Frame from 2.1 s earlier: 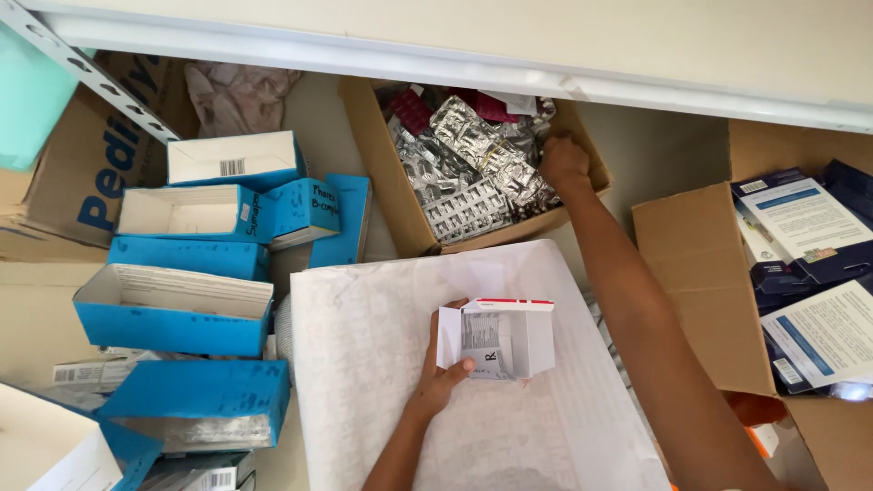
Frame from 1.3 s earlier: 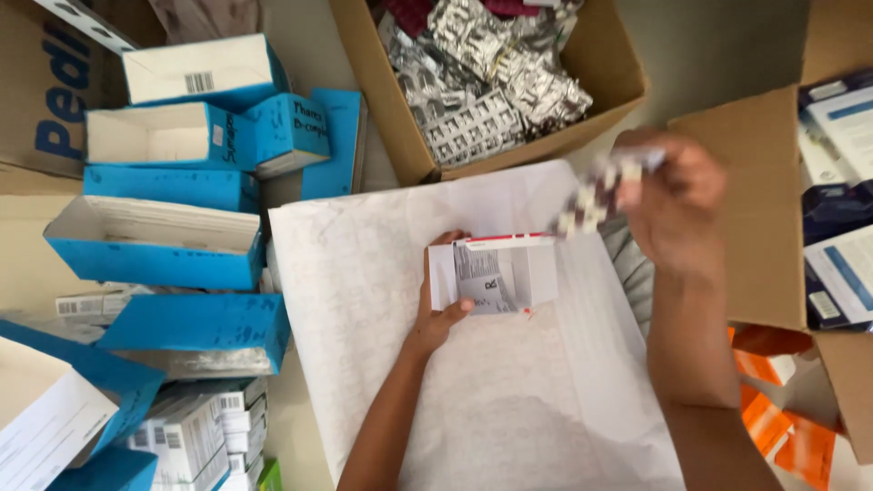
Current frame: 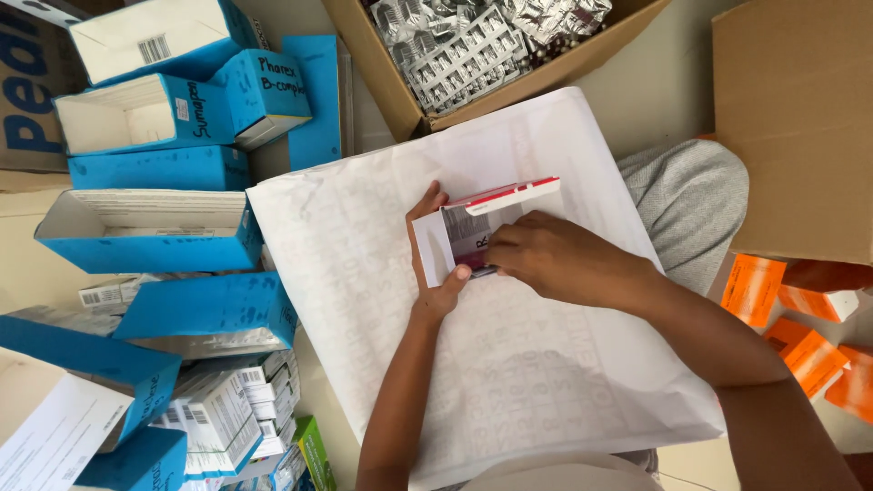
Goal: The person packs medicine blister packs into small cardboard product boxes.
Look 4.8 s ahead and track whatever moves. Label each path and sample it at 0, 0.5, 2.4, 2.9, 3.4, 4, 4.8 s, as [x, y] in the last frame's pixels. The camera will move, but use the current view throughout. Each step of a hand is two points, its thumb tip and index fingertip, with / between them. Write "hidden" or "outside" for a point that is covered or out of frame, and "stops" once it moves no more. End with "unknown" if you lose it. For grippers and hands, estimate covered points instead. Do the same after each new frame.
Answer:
maroon capsule blister pack: hidden hidden hidden hidden hidden [537, 198] [486, 273]
right hand: [505, 282]/[490, 265] [513, 278]/[501, 276] [546, 2]/outside unknown

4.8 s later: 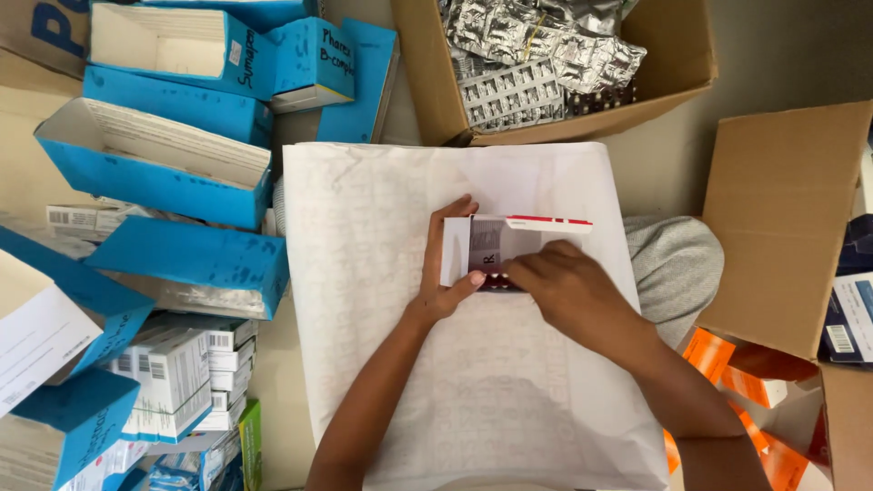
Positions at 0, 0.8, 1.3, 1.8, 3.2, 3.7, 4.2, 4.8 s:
maroon capsule blister pack: [498, 280] [504, 267] [506, 263] [502, 267] hidden hidden hidden hidden
maroon capsule blister pack: hidden hidden hidden hidden [487, 264] [496, 243] [460, 246] [468, 263]
left hand: [483, 275]/[471, 208] [485, 269]/[471, 205] [491, 273]/[477, 210] [488, 273]/[476, 210] [488, 274]/[476, 212] [481, 275]/[468, 206] [470, 272]/[457, 203] [471, 277]/[452, 205]
right hand: [538, 282]/[518, 269] [618, 179]/[604, 157] unknown

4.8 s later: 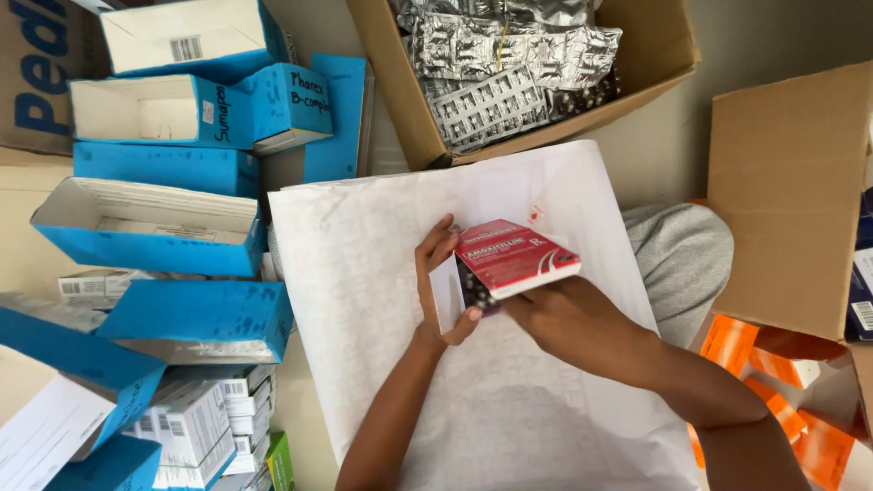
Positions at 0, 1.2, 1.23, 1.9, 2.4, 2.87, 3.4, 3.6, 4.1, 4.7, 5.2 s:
maroon capsule blister pack: [475, 289] [480, 289] [480, 289] [482, 285] [486, 301] [490, 293] [494, 301] [494, 302] [498, 305] [491, 304] [491, 307]
right hand: [527, 312]/[501, 287] [506, 298]/[477, 261] [508, 299]/[476, 261] [498, 299]/[486, 269] [498, 305]/[485, 275] [512, 313]/[484, 277] [526, 302]/[520, 297] [551, 302]/[514, 295] [561, 306]/[506, 285] [545, 319]/[512, 307] [530, 323]/[507, 300]

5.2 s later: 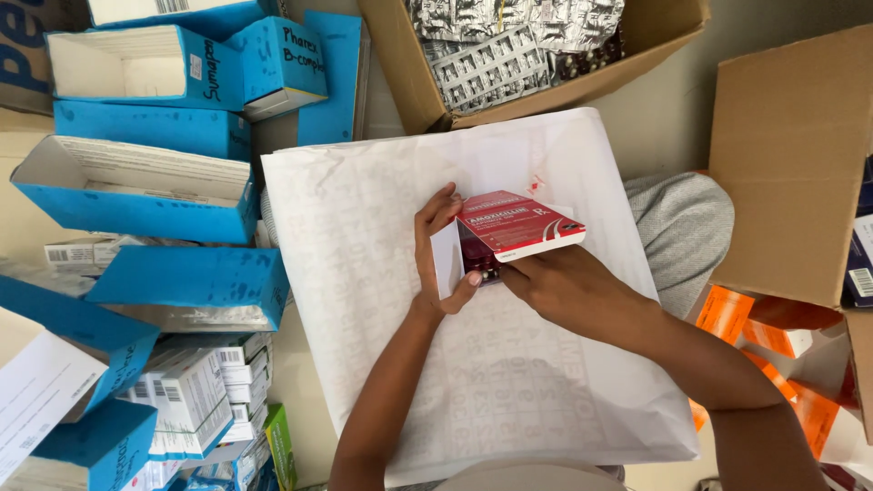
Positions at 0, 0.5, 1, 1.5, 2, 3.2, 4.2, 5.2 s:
right hand: [527, 288]/[504, 264] [530, 285]/[512, 262] [534, 286]/[516, 266] [525, 284]/[514, 268] [529, 300]/[524, 282] [535, 275]/[499, 242] [535, 267]/[499, 243] unknown

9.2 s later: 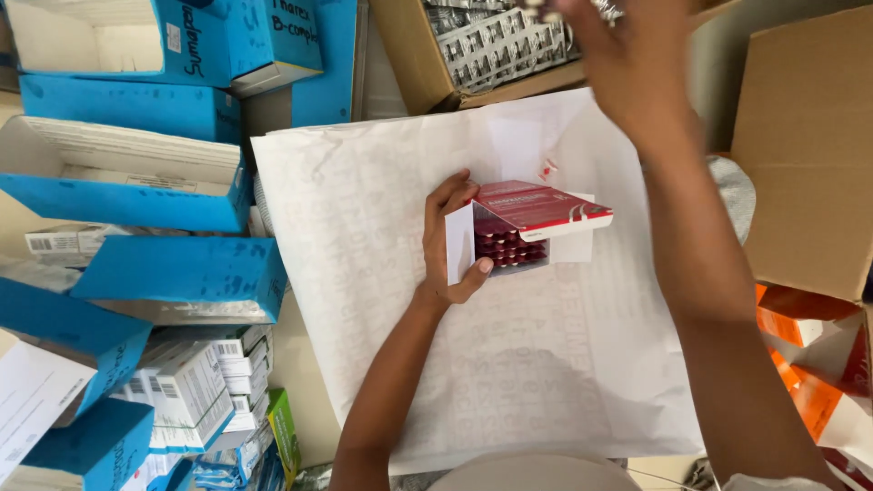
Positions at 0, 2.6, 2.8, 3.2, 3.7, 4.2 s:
red and white amoxicillin box: [513, 228] [505, 209] [501, 213] [507, 219] [509, 215] [511, 208]
maroon capsule blister pack: hidden hidden hidden [524, 237] [510, 206] [502, 214]

